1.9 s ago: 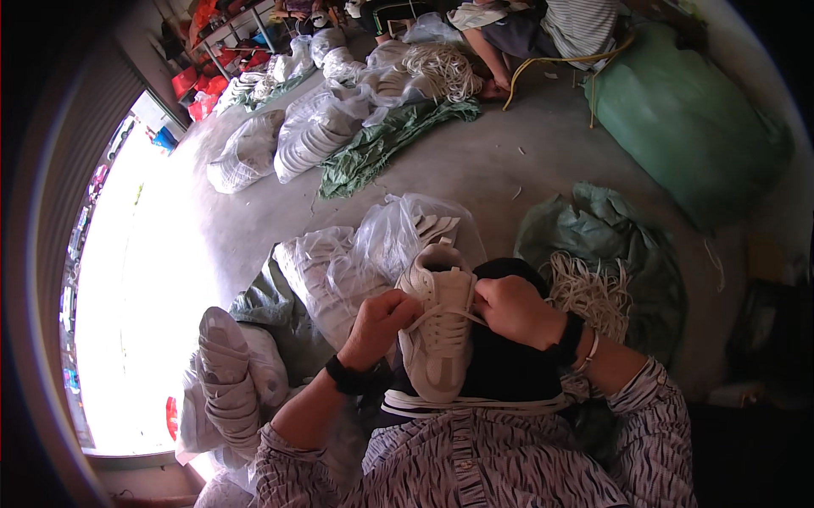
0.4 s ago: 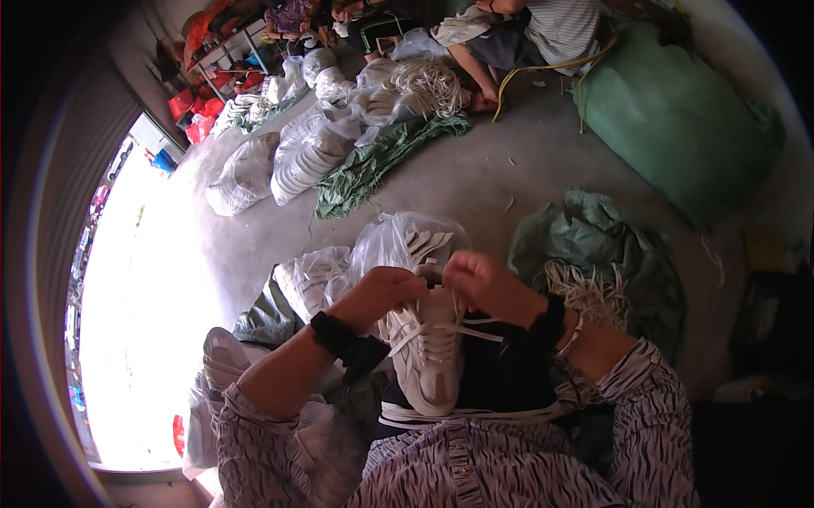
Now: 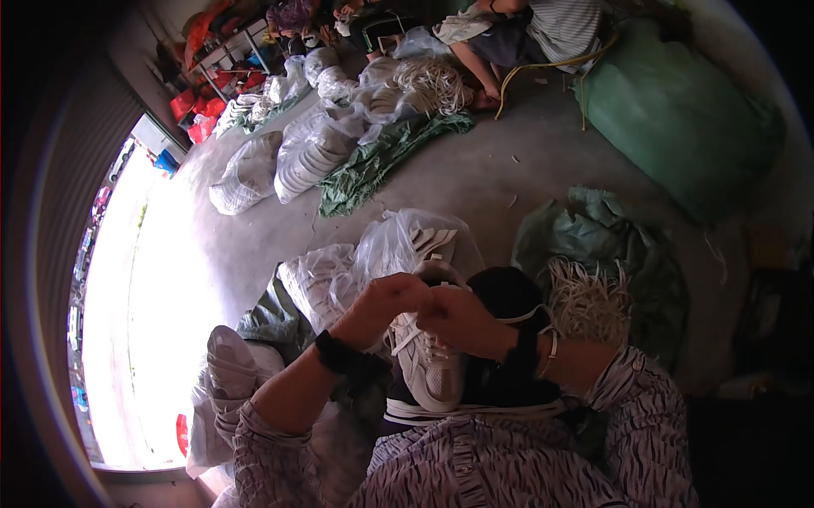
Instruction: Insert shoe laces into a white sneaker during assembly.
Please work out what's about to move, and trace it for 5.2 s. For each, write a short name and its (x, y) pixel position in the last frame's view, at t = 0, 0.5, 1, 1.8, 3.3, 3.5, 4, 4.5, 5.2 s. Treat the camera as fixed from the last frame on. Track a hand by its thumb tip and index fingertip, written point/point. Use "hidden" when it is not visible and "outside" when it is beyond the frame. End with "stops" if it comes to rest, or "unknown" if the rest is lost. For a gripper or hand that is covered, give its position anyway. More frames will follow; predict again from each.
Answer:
white sneaker upper: (430, 345) (432, 336) (432, 336) (432, 335) (432, 334) (428, 338) (430, 342) (434, 336) (443, 335)
white shoelace: (417, 333) (448, 315) (453, 314) (445, 320) (454, 318) (442, 325) (442, 328) (454, 320) (476, 330)
left hand: (420, 291)/(426, 300) (403, 267)/(422, 277) (324, 290)/(343, 287) (395, 318)/(388, 314) (402, 314)/(402, 323) (408, 317)/(407, 324) (421, 302)/(412, 302) (417, 299)/(415, 314) (391, 338)/(404, 344)
right hand: (419, 317)/(423, 313) (484, 215)/(484, 217) (527, 248)/(531, 248) (475, 305)/(478, 300) (491, 216)/(497, 217) (445, 292)/(442, 287) (432, 310)/(422, 302) (481, 260)/(483, 261) (495, 302)/(488, 290)

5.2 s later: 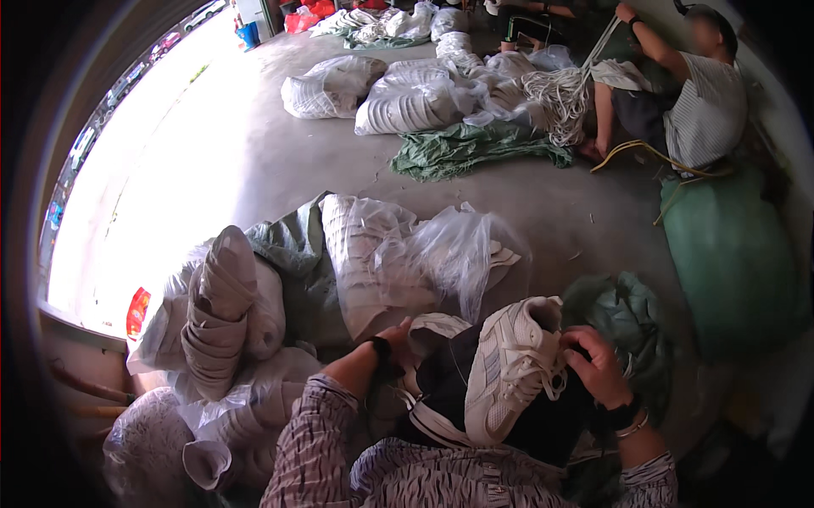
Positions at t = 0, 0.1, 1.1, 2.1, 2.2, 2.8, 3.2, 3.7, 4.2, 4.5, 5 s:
white sneaker upper: (511, 366) (510, 365) (471, 400) hidden hidden hidden hidden hidden hidden hidden hidden
white sneaker upper: (432, 333) (436, 332) (530, 328) (518, 371) (515, 375) (515, 373) (519, 373) (522, 367) (529, 361) stops
white shoelace: hidden hidden hidden hidden hidden hidden hidden hidden (529, 453) (573, 404) (562, 394)
left hand: (412, 324)/(418, 333) (423, 328)/(429, 342) (472, 274)/(488, 280) (511, 366)/(530, 293) (509, 370)/(532, 299) (510, 365)/(534, 298) (498, 380)/(520, 374) (496, 398)/(518, 382) (521, 461)/(527, 449) (421, 397)/(421, 406) (474, 408)/(474, 404)
right hand: (565, 355)/(563, 341) (568, 356)/(565, 341) (585, 295)/(561, 284) (553, 332)/(558, 312) (547, 339)/(550, 320) (550, 348)/(554, 326) (544, 351)/(542, 342) (557, 373)/(560, 366) (544, 459)/(541, 453) (691, 390)/(689, 385) (631, 384)/(633, 371)

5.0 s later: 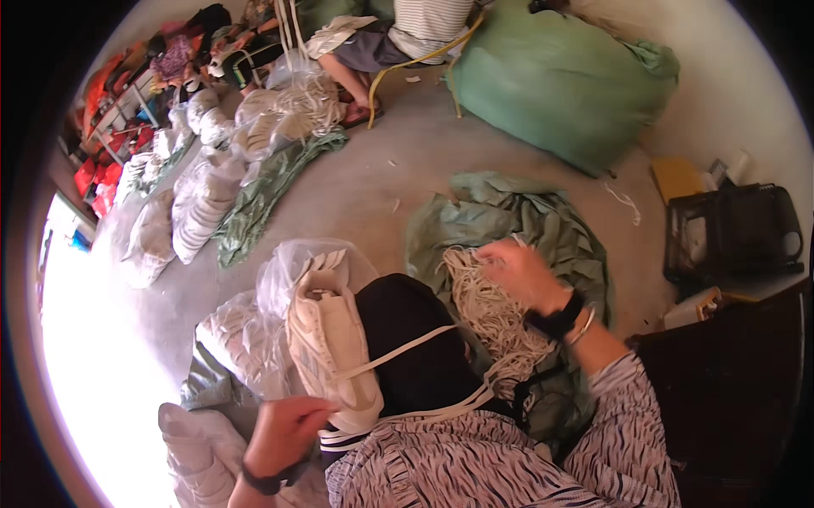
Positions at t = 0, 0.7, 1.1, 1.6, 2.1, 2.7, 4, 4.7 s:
white shoelace: (407, 347) (413, 338) (357, 324) (344, 322) (328, 293) (370, 352) (376, 354) (362, 354)
left hand: (328, 414)/(331, 410) (354, 367)/(358, 348) (354, 367)/(365, 336) (370, 382)/(365, 356) (368, 393)/(364, 361) (350, 358)/(327, 352) stops
right hand: (497, 275)/(488, 263) (399, 343)/(396, 342) (362, 320)/(361, 314) (352, 320)/(354, 316) (342, 297)/(342, 304) (376, 351)/(376, 345) (381, 351)/(385, 348) (365, 356)/(367, 355)

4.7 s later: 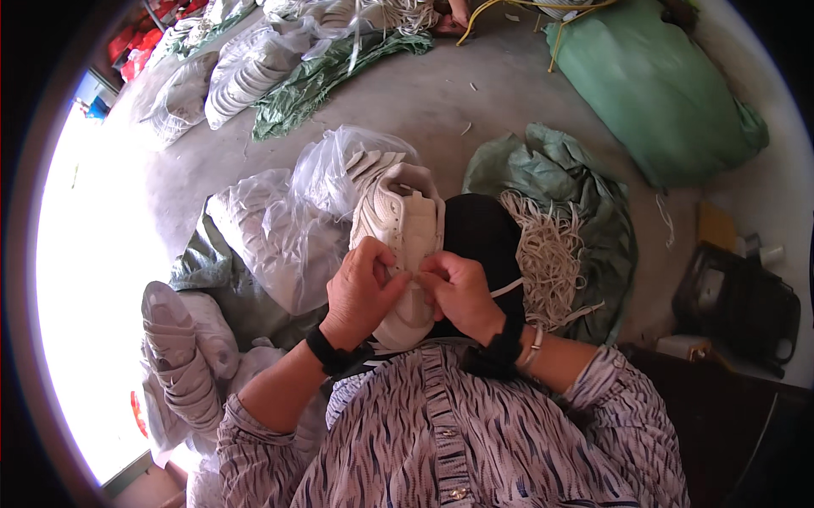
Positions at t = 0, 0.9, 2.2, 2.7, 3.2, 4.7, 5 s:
white shoelace: (417, 274) (410, 284) (432, 273) (409, 282) (414, 276) (429, 316) (434, 309)
left hand: (401, 278)/(384, 261) (384, 290)/(395, 280) (202, 224)/(203, 236) (95, 360)/(86, 350) (220, 243)/(230, 222) (427, 279)/(421, 269) (429, 279)/(422, 273)
right hand: (421, 277)/(422, 276) (422, 282)/(413, 273) (653, 252)/(647, 236) (702, 340)/(698, 329) (577, 241)/(573, 226) (432, 281)/(428, 293) (438, 280)/(442, 282)

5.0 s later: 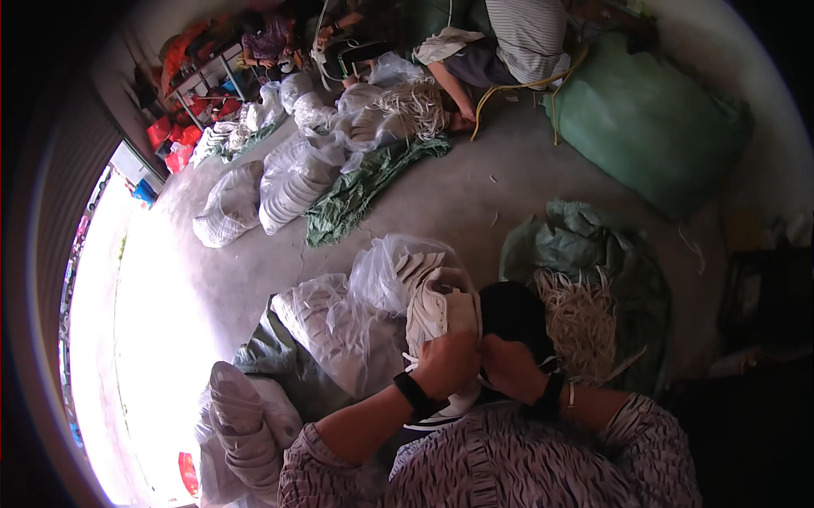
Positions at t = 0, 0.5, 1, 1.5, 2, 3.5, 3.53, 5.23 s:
white shoelace: (481, 380) (474, 380) (470, 355) (471, 363) (469, 364) (468, 353) (468, 353) (473, 347)
left hand: (474, 355)/(468, 352) (470, 357)/(465, 351) (449, 324)/(455, 319) (455, 348)/(458, 339) (462, 344)/(459, 350) (435, 362)/(436, 364) (439, 364)/(439, 367) (448, 350)/(439, 328)
right hand: (482, 355)/(486, 356) (475, 354)/(475, 368) (477, 348)/(480, 341) (477, 360)/(470, 352) (472, 358)/(476, 353) (514, 309)/(508, 312) (487, 332)/(483, 334) (456, 349)/(450, 348)

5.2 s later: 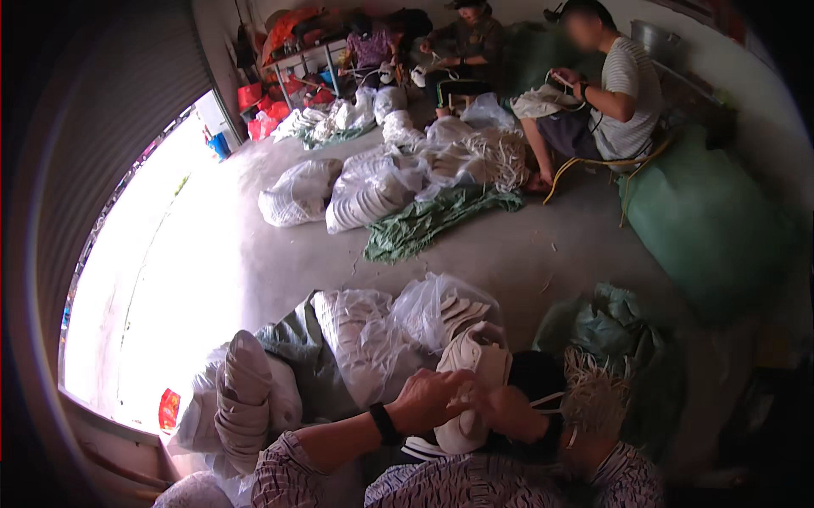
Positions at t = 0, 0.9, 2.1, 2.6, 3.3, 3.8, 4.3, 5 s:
white shoelace: (490, 401) hidden (501, 390) (518, 392) (545, 394) (485, 399) (486, 406) (503, 353)
left hand: (467, 397)/(466, 375) (460, 404)/(458, 395) (475, 416)/(477, 362) (473, 424)/(485, 374) (526, 399)/(526, 403) (465, 416)/(459, 405) (469, 422)/(468, 403) (471, 435)/(464, 401)
right hand: (475, 398)/(469, 396) (467, 386)/(465, 381) (535, 300)/(520, 311) unknown

